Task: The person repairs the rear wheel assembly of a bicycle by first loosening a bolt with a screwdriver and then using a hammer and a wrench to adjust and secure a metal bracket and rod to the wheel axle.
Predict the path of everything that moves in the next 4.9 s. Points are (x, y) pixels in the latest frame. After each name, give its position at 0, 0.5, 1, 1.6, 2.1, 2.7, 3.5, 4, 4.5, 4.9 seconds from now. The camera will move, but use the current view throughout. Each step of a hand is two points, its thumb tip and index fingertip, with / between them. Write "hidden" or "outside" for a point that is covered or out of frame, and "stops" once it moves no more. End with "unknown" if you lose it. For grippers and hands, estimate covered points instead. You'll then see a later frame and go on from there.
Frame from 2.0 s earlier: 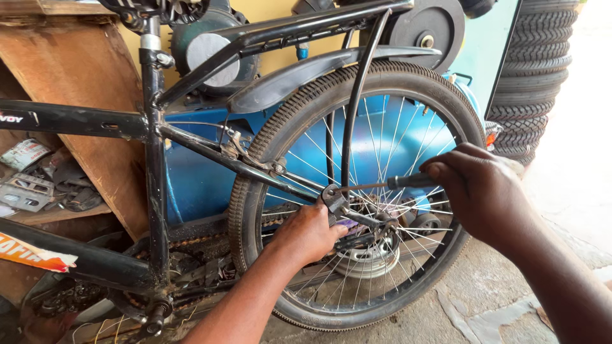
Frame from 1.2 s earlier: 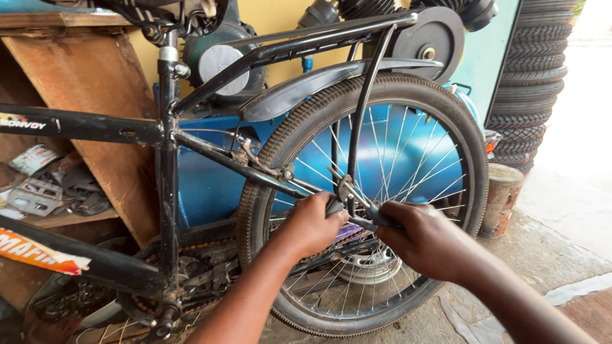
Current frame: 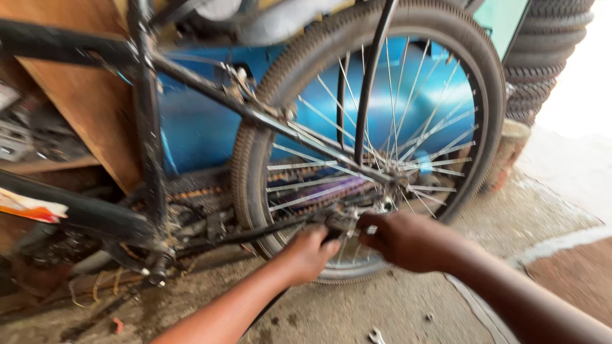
black bicycle kickstand with metal bracket: (323, 239) (274, 333) outside (267, 343) (273, 329) (281, 314) (278, 329) (288, 319) (282, 325) (282, 327)
screwdriver: (367, 230) (321, 307) (314, 314) (307, 299) (304, 290) (303, 291) (302, 291) (302, 295) (300, 285) (296, 289)
left hand: (335, 245)/(327, 252) (306, 315)/(297, 307) (309, 319)/(298, 320) (303, 313)/(297, 315) (297, 314)/(287, 312) (305, 307)/(296, 280) (300, 310)/(290, 313) (299, 315)/(292, 315) (278, 331)/(270, 335) (277, 343)/outside
right hand: (364, 241)/(365, 237) (317, 310)/(311, 297) (310, 320)/(317, 301) (305, 303)/(308, 292) (303, 292)/(307, 298) (302, 296)/(304, 290) (301, 296)/(308, 284) (301, 301)/(306, 285) (296, 287)/(302, 275) (294, 298)/(299, 276)

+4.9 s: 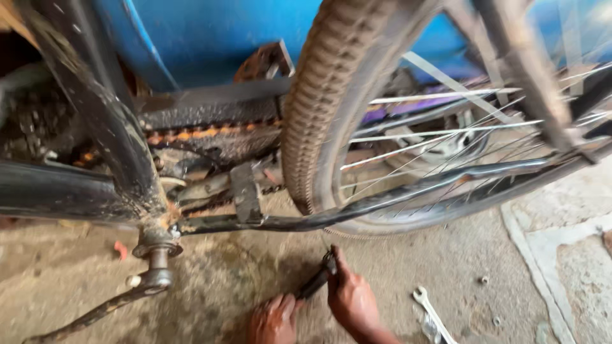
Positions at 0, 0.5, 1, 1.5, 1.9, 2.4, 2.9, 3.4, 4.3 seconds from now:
black bicycle kickstand with metal bracket: (305, 291) (313, 272) (430, 296) outside outside outside outside outside (588, 227)
screwdriver: (331, 258) (384, 315) (388, 330) stops
left hand: (298, 310)/(291, 310) (309, 275)/(302, 281) (413, 300)/(404, 291) outside outside/(550, 177) outside/(536, 183) outside/(543, 193) outside/(555, 180) outside/(535, 193)
right hand: (330, 274)/(337, 243) (376, 326)/(382, 325) (485, 277)/(455, 283) outside (588, 232)/outside (579, 222)/(609, 201) (572, 206)/(578, 188) (560, 194)/(562, 206) (584, 201)/(539, 213)

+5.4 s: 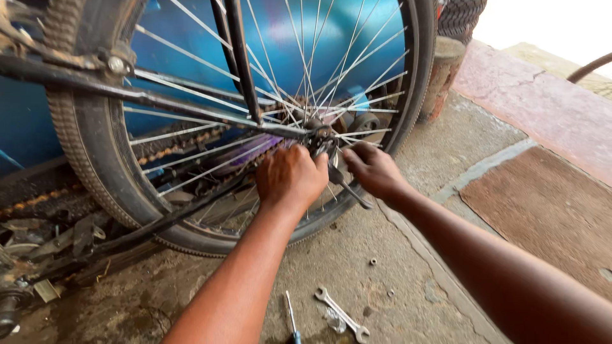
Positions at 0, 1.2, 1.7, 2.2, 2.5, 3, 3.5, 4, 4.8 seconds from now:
black bicycle kickstand with metal bracket: (339, 180) (317, 242) (321, 246) (347, 190) (335, 208) (347, 177) (344, 171) (345, 176) (346, 177)
silver open-ended wrench: (342, 314) (349, 270) (291, 271) (373, 168) outside (429, 136) (386, 137) (383, 133) (383, 129)
left hand: (326, 154)/(301, 166) (317, 195)/(311, 201) (294, 209)/(287, 203) (345, 172)/(339, 179) (330, 199)/(315, 187) (328, 164)/(324, 164) (324, 155)/(325, 163) (325, 156)/(325, 169) (326, 163)/(322, 171)
right hand: (348, 154)/(349, 159) (359, 278)/(361, 282) (297, 280)/(306, 263) (361, 171)/(367, 181) outside/(606, 33) (429, 124)/(411, 119) (377, 144)/(368, 141) (383, 148)/(378, 142) (380, 153)/(376, 147)

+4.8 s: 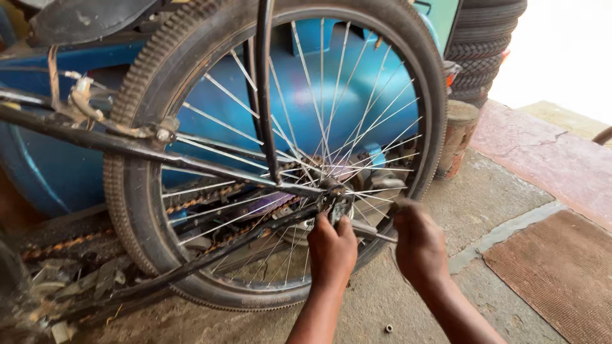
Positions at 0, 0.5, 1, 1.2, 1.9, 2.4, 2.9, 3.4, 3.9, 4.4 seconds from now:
black bicycle kickstand with metal bracket: (363, 230) (363, 229) (350, 232) stops
silver open-ended wrench: (397, 193) (411, 233) (411, 303) stops
claw hammer: hidden hidden hidden hidden hidden hidden outside outside (322, 180) (355, 261)
left hand: (344, 217)/(340, 224) (343, 212)/(339, 219) (346, 220)/(339, 231) (388, 252)/(374, 280) outside outside outside outside (335, 187)/(343, 193) (327, 229)/(314, 223)
right hand: (397, 211)/(393, 205) (413, 242)/(415, 239) (414, 275)/(418, 274) (433, 191)/(434, 196) outside outside outside outside (354, 168)/(349, 167) (394, 227)/(382, 223)

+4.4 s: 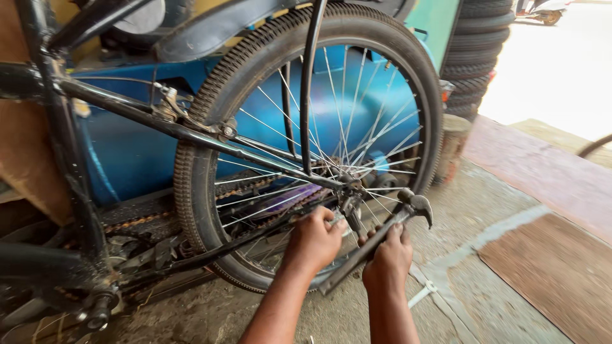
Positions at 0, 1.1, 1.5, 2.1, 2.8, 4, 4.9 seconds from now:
black bicycle kickstand with metal bracket: (356, 225) (361, 237) (359, 236) (359, 236) (356, 231) (358, 235) (354, 237)
claw hammer: (371, 245) (389, 242) (381, 241) (385, 236) (380, 232) (392, 242) (376, 244)
left hand: (345, 222)/(333, 220) (357, 201)/(346, 218) (352, 200)/(345, 221) (354, 199)/(344, 217) (354, 198)/(345, 217) (355, 200)/(342, 218) (352, 205)/(340, 213)
right hand: (398, 223)/(388, 220) (384, 235)/(391, 220) (374, 239)/(383, 224) (383, 232)/(391, 218) (376, 220)/(383, 207) (386, 235)/(393, 222) (368, 235)/(367, 224)

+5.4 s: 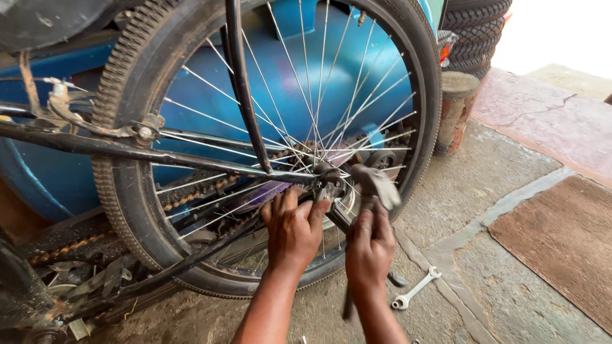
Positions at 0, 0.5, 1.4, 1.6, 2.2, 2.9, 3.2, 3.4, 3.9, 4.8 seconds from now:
claw hammer: (361, 234) (352, 249) (349, 258) (367, 239) (363, 240) (356, 236) (355, 237) (368, 229) (365, 236) (353, 234)
right hand: (365, 212)/(367, 197) (362, 222)/(367, 211) (358, 224)/(363, 207) (374, 219)/(372, 206) (366, 211)/(375, 193) (363, 208)/(365, 202) (362, 210)/(362, 193) (361, 205)/(368, 189) (372, 206)/(366, 197) (359, 204)/(365, 190)

